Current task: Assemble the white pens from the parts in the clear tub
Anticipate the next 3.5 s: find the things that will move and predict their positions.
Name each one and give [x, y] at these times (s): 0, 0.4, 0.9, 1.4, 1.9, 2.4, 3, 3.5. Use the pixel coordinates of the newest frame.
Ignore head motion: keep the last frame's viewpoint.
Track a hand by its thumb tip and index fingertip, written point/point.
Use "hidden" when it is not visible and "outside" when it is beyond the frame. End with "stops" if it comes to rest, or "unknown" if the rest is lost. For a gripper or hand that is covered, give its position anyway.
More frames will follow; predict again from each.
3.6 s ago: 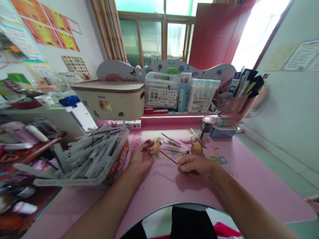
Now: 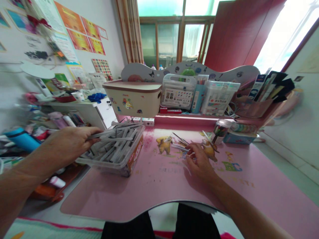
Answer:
white pen: [101, 134] [94, 127] [124, 125] [122, 131] hidden hidden hidden hidden
white pen: hidden hidden hidden hidden hidden hidden [181, 153] [173, 146]
left hand: [98, 139]/[102, 136] [96, 132]/[97, 131] [121, 131]/[126, 130] [119, 133]/[125, 133] [133, 150]/[143, 141] [203, 195]/[205, 196] [180, 158]/[183, 158] [181, 149]/[178, 147]
right hand: [189, 157]/[185, 150] [189, 158]/[184, 152] [188, 158]/[184, 152] [189, 157]/[184, 152] [194, 152]/[190, 148] [191, 153]/[189, 152] [185, 155]/[184, 152] [182, 155]/[179, 157]

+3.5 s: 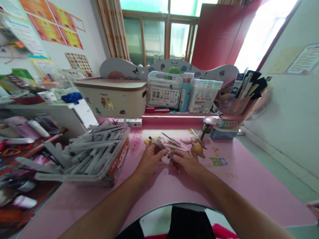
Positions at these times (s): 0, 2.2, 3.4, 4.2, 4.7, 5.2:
white pen: [161, 147] [168, 166] [160, 148] [162, 148] [162, 148] [158, 145]
left hand: [169, 150]/[167, 148] [172, 166]/[175, 166] [164, 147]/[165, 147] [165, 146]/[166, 147] [166, 146]/[166, 147] [161, 143]/[162, 144]
right hand: [170, 156]/[168, 158] [178, 147]/[182, 161] unknown

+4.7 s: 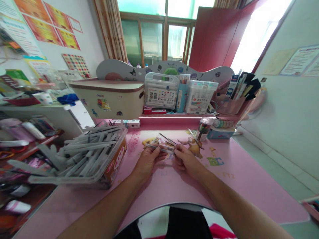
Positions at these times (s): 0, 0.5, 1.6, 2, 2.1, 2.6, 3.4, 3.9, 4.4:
white pen: [159, 149] [155, 146] [162, 153] [161, 161] [162, 162] [165, 166] [122, 124] [98, 126] [90, 123]
left hand: [163, 147]/[164, 147] [159, 143]/[160, 145] [164, 149]/[165, 149] [166, 158]/[166, 152] [170, 161]/[169, 153] [169, 162]/[170, 154] [110, 135]/[118, 123] [89, 126]/[100, 122] [86, 129]/[95, 125]
right hand: [173, 148]/[176, 153] [174, 152]/[178, 151] [168, 157]/[171, 159] [180, 140]/[179, 147] [183, 137]/[179, 145] [181, 145]/[168, 150] [176, 148]/[176, 146] [175, 151]/[175, 148] [175, 151]/[174, 148]

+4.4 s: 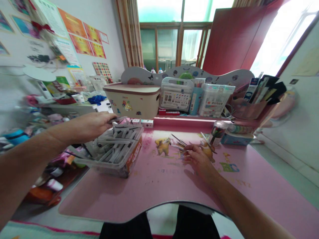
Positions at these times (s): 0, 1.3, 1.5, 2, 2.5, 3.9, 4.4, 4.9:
white pen: hidden hidden hidden [181, 152] [175, 149] [176, 152] [177, 152] [179, 157]
left hand: [114, 125]/[120, 122] [150, 147]/[158, 145] [191, 196]/[194, 199] [182, 161]/[186, 155] [181, 148]/[181, 151] [182, 150]/[178, 155] [184, 150]/[180, 155] [184, 153]/[182, 158]
right hand: [187, 152]/[186, 149] [192, 151]/[188, 147] [191, 152]/[186, 147] [188, 156]/[184, 153] [188, 147]/[183, 148] [179, 156]/[178, 163] [180, 155]/[180, 160] [189, 145]/[184, 150]

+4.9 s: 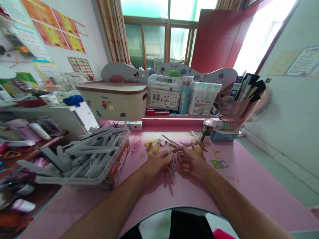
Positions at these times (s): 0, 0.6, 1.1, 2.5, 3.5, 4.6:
white pen: [170, 160] [164, 153] [163, 150] [162, 150] [155, 153] [168, 159]
left hand: [175, 156]/[173, 161] [174, 155]/[174, 151] [170, 149]/[170, 150] [169, 149]/[169, 150] [154, 144]/[156, 142] [172, 161]/[174, 156]
right hand: [180, 147]/[175, 152] [179, 148]/[182, 151] [176, 150]/[178, 159] [174, 153]/[178, 156] [176, 176]/[181, 175] [180, 152]/[177, 149]

